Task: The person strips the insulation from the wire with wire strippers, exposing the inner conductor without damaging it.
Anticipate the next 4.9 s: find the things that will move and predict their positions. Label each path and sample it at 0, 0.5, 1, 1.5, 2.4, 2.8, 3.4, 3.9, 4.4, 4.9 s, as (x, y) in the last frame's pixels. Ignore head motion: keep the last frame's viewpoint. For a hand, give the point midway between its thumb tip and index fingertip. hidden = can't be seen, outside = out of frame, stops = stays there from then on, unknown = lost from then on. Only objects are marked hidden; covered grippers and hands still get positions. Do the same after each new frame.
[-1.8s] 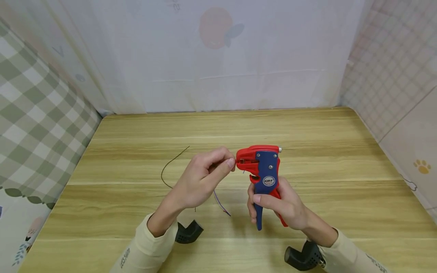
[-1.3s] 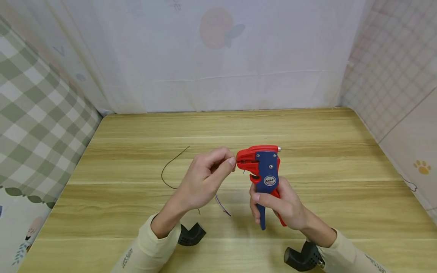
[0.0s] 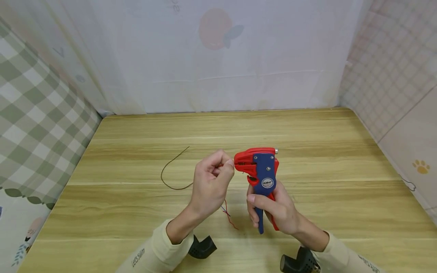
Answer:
left hand: (235, 170) (235, 171) (235, 171) (234, 171) (235, 171) (234, 172) (228, 171) stops

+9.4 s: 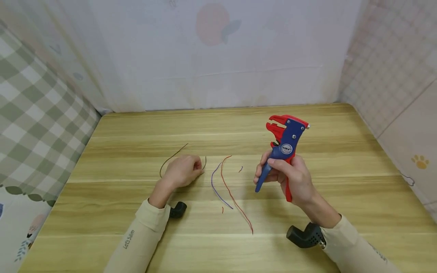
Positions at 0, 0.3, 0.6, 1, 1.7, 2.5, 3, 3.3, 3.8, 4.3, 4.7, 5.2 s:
red and blue wire stripper: (287, 143) (285, 143) (280, 146) (272, 151) (266, 161) (264, 167) (263, 169) (263, 169) (263, 170) (266, 169) stops
black wire: (160, 174) (160, 170) (156, 168) (197, 158) (203, 173) (213, 178) (217, 186) (218, 189) (225, 194) stops
left hand: (205, 173) (202, 166) (199, 151) (204, 141) (215, 145) (223, 153) (227, 155) (226, 153) (235, 160) stops
right hand: (270, 161) (269, 161) (265, 164) (259, 170) (254, 185) (252, 192) (251, 195) (251, 195) (251, 194) (254, 194) stops

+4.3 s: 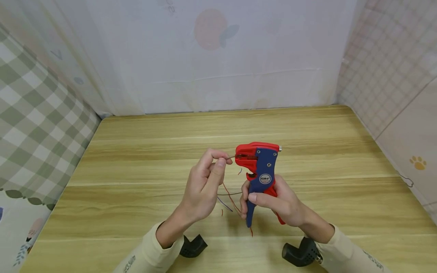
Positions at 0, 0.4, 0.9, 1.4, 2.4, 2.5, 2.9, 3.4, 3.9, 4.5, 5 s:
black wire: (221, 195) (221, 197) (221, 197) (222, 194) (221, 209) (221, 207) (224, 202) (225, 200) stops

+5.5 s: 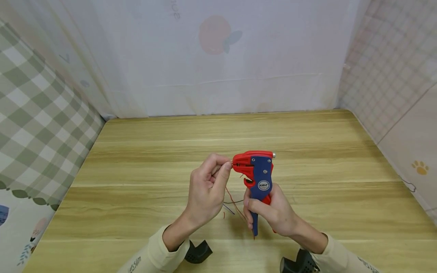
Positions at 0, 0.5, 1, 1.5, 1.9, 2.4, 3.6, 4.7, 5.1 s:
red and blue wire stripper: (260, 177) (259, 177) (262, 173) (263, 174) (261, 175) (261, 177) (259, 179) (261, 174) (265, 170)
left hand: (236, 167) (237, 167) (238, 167) (237, 168) (236, 167) (231, 167) (227, 168) (230, 168) (228, 160)
right hand: (251, 203) (252, 201) (254, 200) (255, 202) (252, 200) (252, 201) (249, 204) (254, 199) (252, 191)

